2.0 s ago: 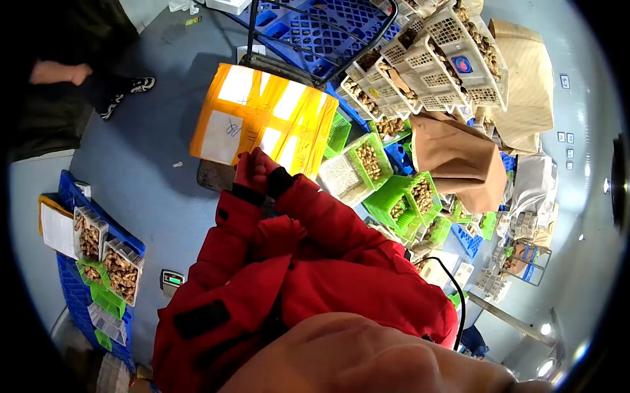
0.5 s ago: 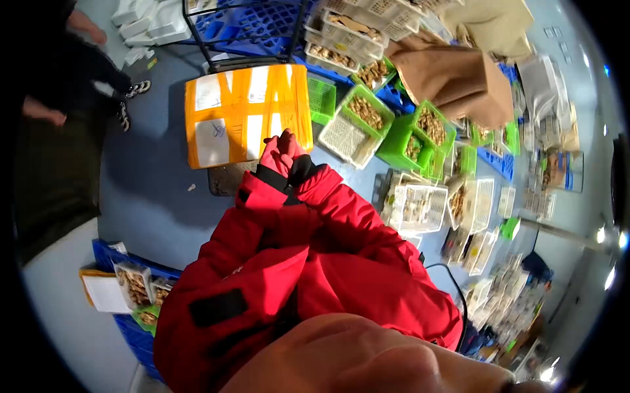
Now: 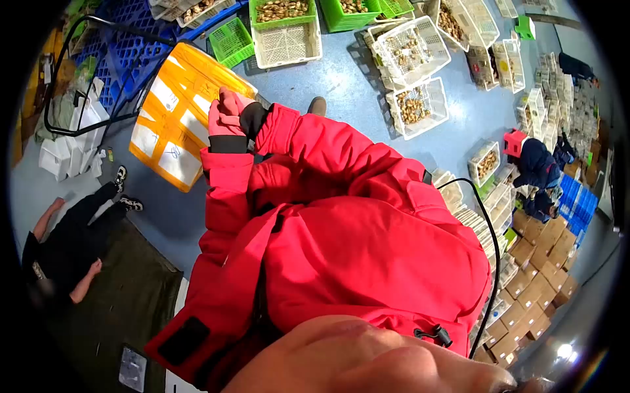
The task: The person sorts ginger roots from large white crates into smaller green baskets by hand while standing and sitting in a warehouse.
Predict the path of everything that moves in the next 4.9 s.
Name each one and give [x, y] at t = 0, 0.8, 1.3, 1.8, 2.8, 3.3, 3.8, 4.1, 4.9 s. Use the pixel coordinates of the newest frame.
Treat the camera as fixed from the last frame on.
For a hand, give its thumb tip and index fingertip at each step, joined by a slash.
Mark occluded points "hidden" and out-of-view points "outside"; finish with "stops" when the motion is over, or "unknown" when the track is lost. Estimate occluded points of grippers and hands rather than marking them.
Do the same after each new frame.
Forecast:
green plastic stool with white top: hidden [377, 127] [377, 127] [377, 127] [349, 155] [347, 136] hidden hidden hidden
left hand: [212, 104]/[220, 93] [394, 33]/[399, 35] [431, 26]/[438, 31] [440, 37]/[438, 45] [416, 29]/[415, 34] [410, 28]/[411, 33] [402, 20]/[408, 23] [406, 27]/[411, 30] [400, 34]/[401, 35]
right hand: [222, 112]/[215, 99] [397, 42]/[390, 37] [441, 44]/[434, 41] [432, 108]/[425, 107] [370, 175]/[367, 184] [358, 146]/[349, 146] [392, 98]/[387, 100] [407, 70]/[405, 71] [396, 49]/[401, 53]

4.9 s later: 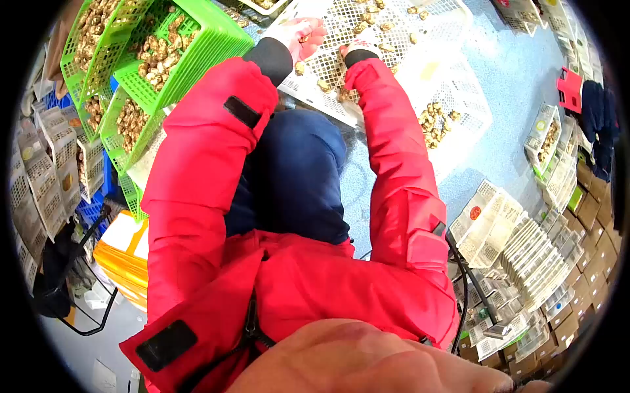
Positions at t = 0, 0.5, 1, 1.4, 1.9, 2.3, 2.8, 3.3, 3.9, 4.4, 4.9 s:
handful of ginger roots: hidden [287, 31] [287, 31] [300, 25] [296, 31] [294, 37] [290, 30] [308, 40] [301, 19] [290, 31] [293, 34]
small ginger root: hidden hidden hidden hidden hidden hidden hidden hidden outside [374, 23] hidden
left hand: [309, 24]/[319, 21] [290, 9]/[305, 7] [287, 12]/[300, 10] [292, 6]/[311, 3] [291, 11]/[306, 9] [289, 18]/[305, 17] [295, 18]/[306, 9] [320, 41]/[316, 24] [283, 0]/outside [269, 11]/[298, 3] [270, 14]/[300, 7]
right hand: [341, 44]/[359, 44] [323, 37]/[325, 28] [354, 32]/[350, 29] [368, 18]/[378, 19] [387, 17]/[383, 1] [408, 25]/[407, 12] [364, 28]/[374, 19] [350, 19]/[350, 4] outside [375, 28]/[364, 7] outside

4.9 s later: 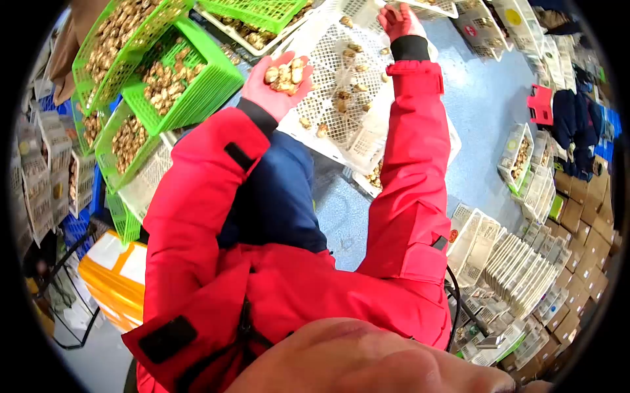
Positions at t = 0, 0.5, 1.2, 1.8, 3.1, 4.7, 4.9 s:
handful of ginger roots: [285, 77] [280, 77] [277, 78] [255, 92] [259, 93] hidden hidden
brown ginger root: hidden hidden [353, 48] [276, 83] [390, 19] hidden hidden
left hand: [269, 59]/[292, 54] [264, 61]/[286, 54] [258, 59]/[283, 53] [234, 76]/[263, 62] [242, 77]/[260, 70] unknown
right hand: [401, 9]/[392, 5] [371, 66]/[371, 62] [355, 52]/[353, 35] [272, 90]/[273, 60] [396, 21]/[382, 21] [390, 86]/[375, 76] [394, 100]/[378, 86]

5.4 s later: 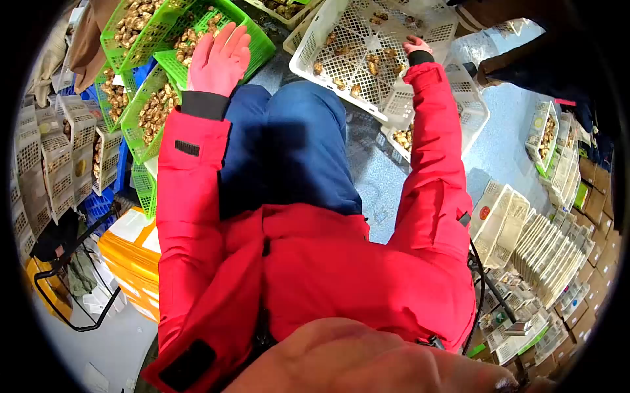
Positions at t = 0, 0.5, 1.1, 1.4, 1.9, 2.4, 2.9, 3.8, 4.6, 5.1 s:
round ginger root: hidden hidden [362, 34] [339, 46] [335, 43] hidden hidden hidden hidden hidden
small ginger root: hidden hidden hidden hidden hidden hidden hidden [355, 23] [364, 41] [360, 44]
left hand: [206, 39]/[232, 25] [228, 26]/[250, 21] [317, 20]/[334, 26] [337, 30]/[349, 29] [332, 26]/[341, 24] [117, 28]/[117, 20] [140, 24]/[123, 31] [228, 14]/[258, 7] [237, 20]/[258, 18] [235, 24]/[257, 20]
right hand: [403, 42]/[407, 37] [391, 29]/[391, 24] [370, 30]/[363, 21] [405, 38]/[402, 35] [372, 61]/[375, 56] [390, 37]/[391, 37] [392, 59]/[397, 54] [368, 13]/[355, 6] [374, 27]/[357, 26] [363, 36]/[357, 28]

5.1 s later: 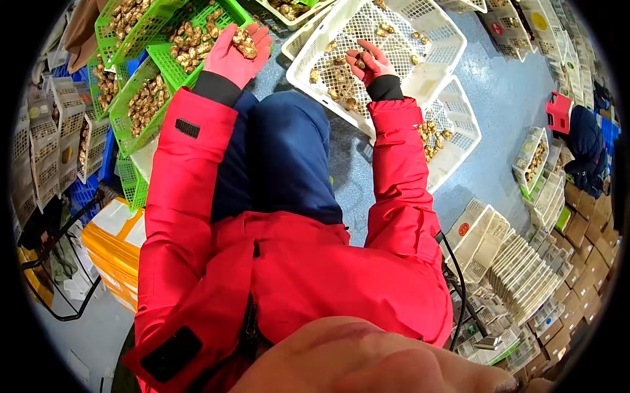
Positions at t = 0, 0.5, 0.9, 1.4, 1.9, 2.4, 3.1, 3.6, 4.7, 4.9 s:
large knobbly ginger root: [244, 43] [244, 44] [244, 44] [246, 44] [256, 36] [260, 33] [260, 34] [258, 34] [256, 38] [248, 38]
small ginger root: [360, 61] [360, 53] [359, 59] [422, 8] hidden hidden hidden hidden hidden hidden
dark-tipped ginger root: hidden hidden hidden hidden hidden hidden hidden [387, 23] [343, 25] [341, 20]
left hand: [232, 30]/[256, 27] [233, 30]/[255, 28] [233, 30]/[256, 28] [234, 29]/[258, 28] [244, 19]/[267, 22] [248, 18]/[271, 20] [249, 17]/[271, 19] [246, 19]/[268, 21] [248, 22]/[268, 24] [238, 23]/[258, 24]
right hand: [366, 53]/[360, 44] [360, 56]/[363, 32] [364, 53]/[365, 40] [437, 24]/[429, 18] [409, 61]/[413, 59] [396, 28]/[394, 15] [416, 6]/[417, 5] [394, 24]/[394, 18] [347, 27]/[339, 22] [365, 8]/[336, 8]

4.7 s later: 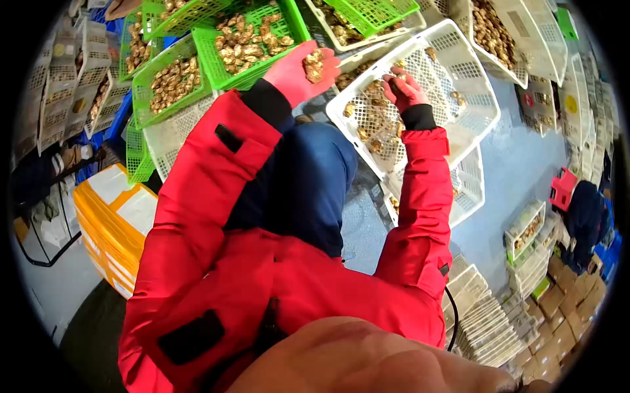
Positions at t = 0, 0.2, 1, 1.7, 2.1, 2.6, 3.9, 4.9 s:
large knobbly ginger root: [314, 66] [307, 64] [310, 65] [310, 66] [312, 67] [345, 82] [284, 59] [286, 61]
dark-tipped ginger root: [398, 74] [400, 72] [394, 83] [420, 114] [417, 116] [370, 94] hidden hidden
left hand: [311, 46]/[330, 54] [301, 44]/[321, 51] [305, 45]/[325, 53] [307, 49]/[326, 56] [309, 50]/[327, 58] [338, 62]/[363, 70] [271, 42]/[295, 38] [278, 44]/[302, 42]
right hand: [401, 79]/[394, 69] [427, 69]/[398, 56] [405, 79]/[393, 69] [430, 113]/[424, 101] [417, 119]/[416, 107] [373, 111]/[392, 83] [423, 123]/[429, 124] [385, 105]/[392, 102]

